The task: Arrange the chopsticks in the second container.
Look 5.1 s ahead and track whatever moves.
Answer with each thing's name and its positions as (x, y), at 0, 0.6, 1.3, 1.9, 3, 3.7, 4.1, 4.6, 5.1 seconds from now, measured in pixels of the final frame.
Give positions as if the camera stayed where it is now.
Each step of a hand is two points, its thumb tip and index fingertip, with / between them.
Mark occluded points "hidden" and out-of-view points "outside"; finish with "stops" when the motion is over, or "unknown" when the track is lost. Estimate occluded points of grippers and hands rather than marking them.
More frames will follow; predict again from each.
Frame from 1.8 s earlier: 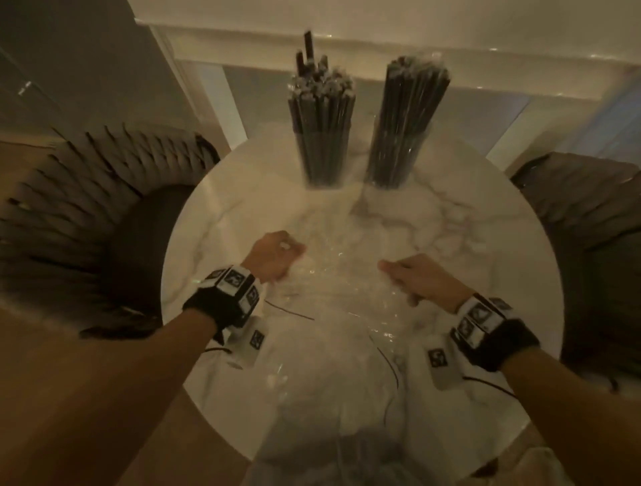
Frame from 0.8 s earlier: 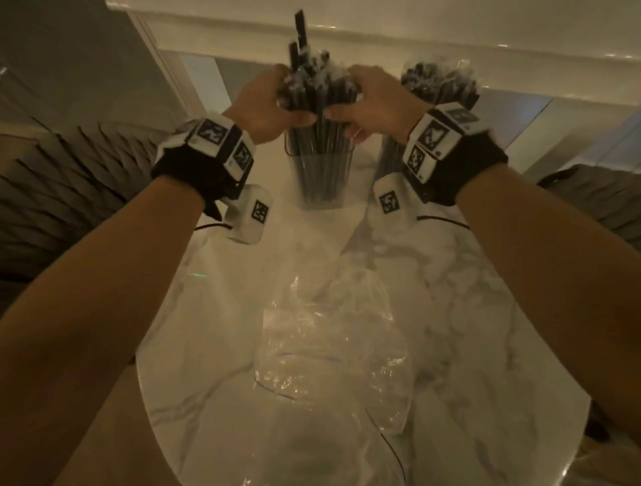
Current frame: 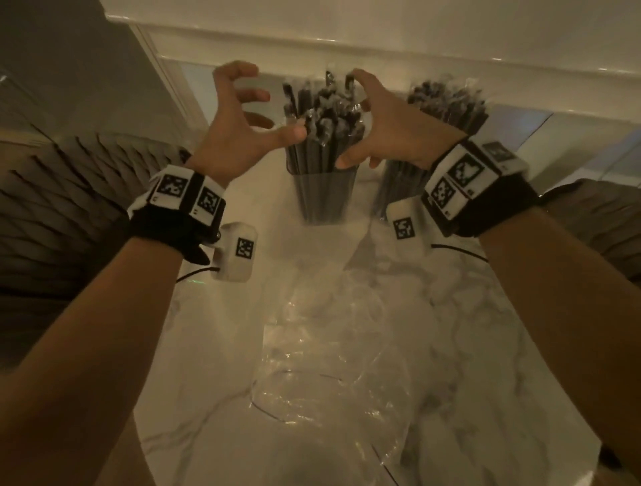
left hand: (304, 131)/(260, 78) (316, 105)/(315, 94) (309, 122)/(299, 126) (306, 149)/(290, 132) (301, 136)/(309, 87) (320, 174)/(315, 151) (307, 115)/(304, 121) (328, 170)/(264, 118) (314, 152)/(291, 133)
right hand: (336, 164)/(352, 69) (339, 129)/(335, 103) (332, 120)/(334, 125) (323, 146)/(342, 104) (336, 107)/(350, 97) (351, 152)/(374, 114) (341, 118)/(351, 99) (337, 168)/(361, 125) (339, 168)/(365, 118)

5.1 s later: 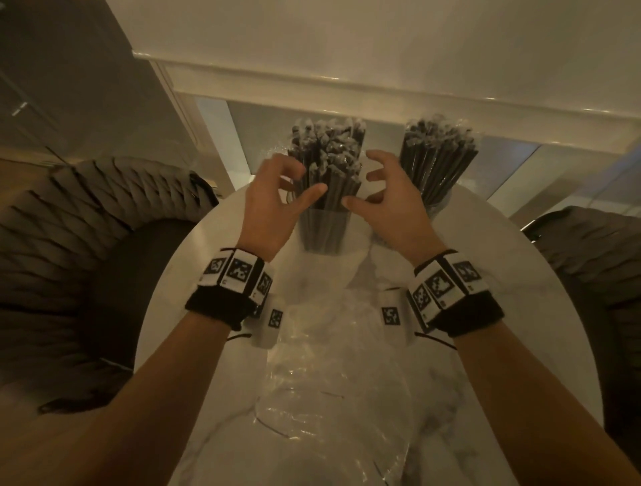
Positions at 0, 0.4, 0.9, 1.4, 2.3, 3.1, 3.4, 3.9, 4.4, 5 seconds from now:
left hand: (321, 181)/(300, 164) (312, 132)/(309, 132) (319, 177)/(288, 156) (339, 199)/(326, 147) (332, 191)/(297, 109) (308, 183)/(293, 173) (300, 149)/(294, 150) (295, 187)/(285, 171) (325, 187)/(300, 140) (315, 202)/(284, 137)
right hand: (344, 196)/(367, 152) (342, 146)/(340, 135) (350, 193)/(370, 143) (325, 192)/(353, 147) (340, 221)/(368, 144) (334, 191)/(349, 182) (349, 152)/(353, 159) (363, 189)/(372, 164) (333, 181)/(347, 134) (341, 197)/(376, 120)

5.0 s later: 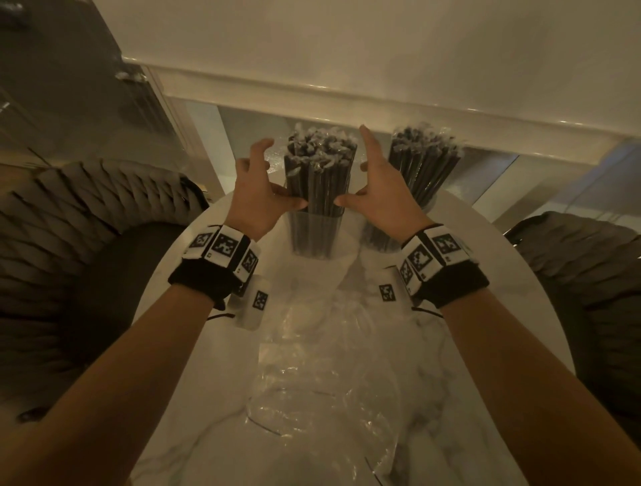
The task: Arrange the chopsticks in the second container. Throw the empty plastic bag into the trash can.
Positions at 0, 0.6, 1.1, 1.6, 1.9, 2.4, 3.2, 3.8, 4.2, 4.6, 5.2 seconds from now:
clear plastic bag: (324, 373) (324, 373) (324, 373) (324, 373) (324, 373) (324, 373) (343, 351) (347, 363) (238, 371) (232, 392) (303, 445)
clear plastic bag: hidden hidden hidden hidden hidden hidden outside outside outside (312, 485) (386, 420)
left hand: (306, 204)/(276, 141) (296, 159)/(293, 153) (300, 175)/(295, 172) (317, 192)/(317, 125) (316, 187)/(316, 143) (322, 196)/(306, 111) (352, 342)/(344, 279) (366, 354)/(382, 292) (224, 337)/(235, 309) (201, 368)/(212, 329) outside/(334, 381)
right hand: (332, 199)/(365, 126) (323, 195)/(352, 127) (312, 176)/(336, 118) (315, 177)/(330, 127) (323, 191)/(327, 147) (322, 195)/(340, 123) (353, 297)/(349, 253) (342, 352)/(382, 252) (340, 422)/(373, 359) outside/(328, 415) (291, 476)/(260, 479)

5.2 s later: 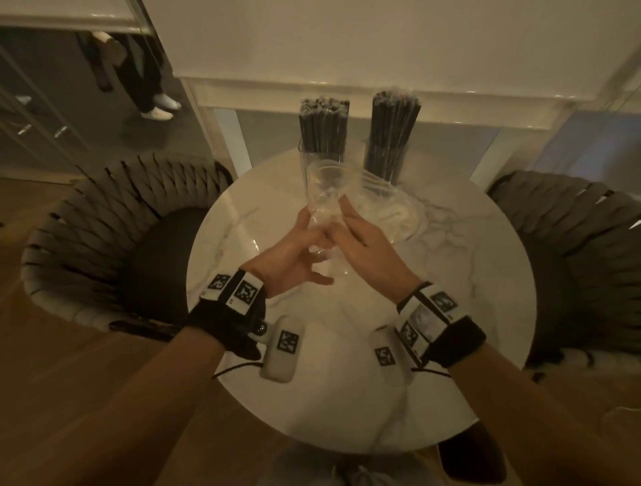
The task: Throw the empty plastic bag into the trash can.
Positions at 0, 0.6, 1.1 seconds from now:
clear plastic bag: (325, 220) (322, 207) (424, 226)
clear plastic bag: (369, 203) (352, 170) (403, 289)
left hand: (341, 241)/(341, 209) (346, 210)/(322, 181) (423, 213)/(422, 187)
right hand: (320, 222)/(304, 226) (348, 240)/(338, 227) (406, 250)/(434, 201)

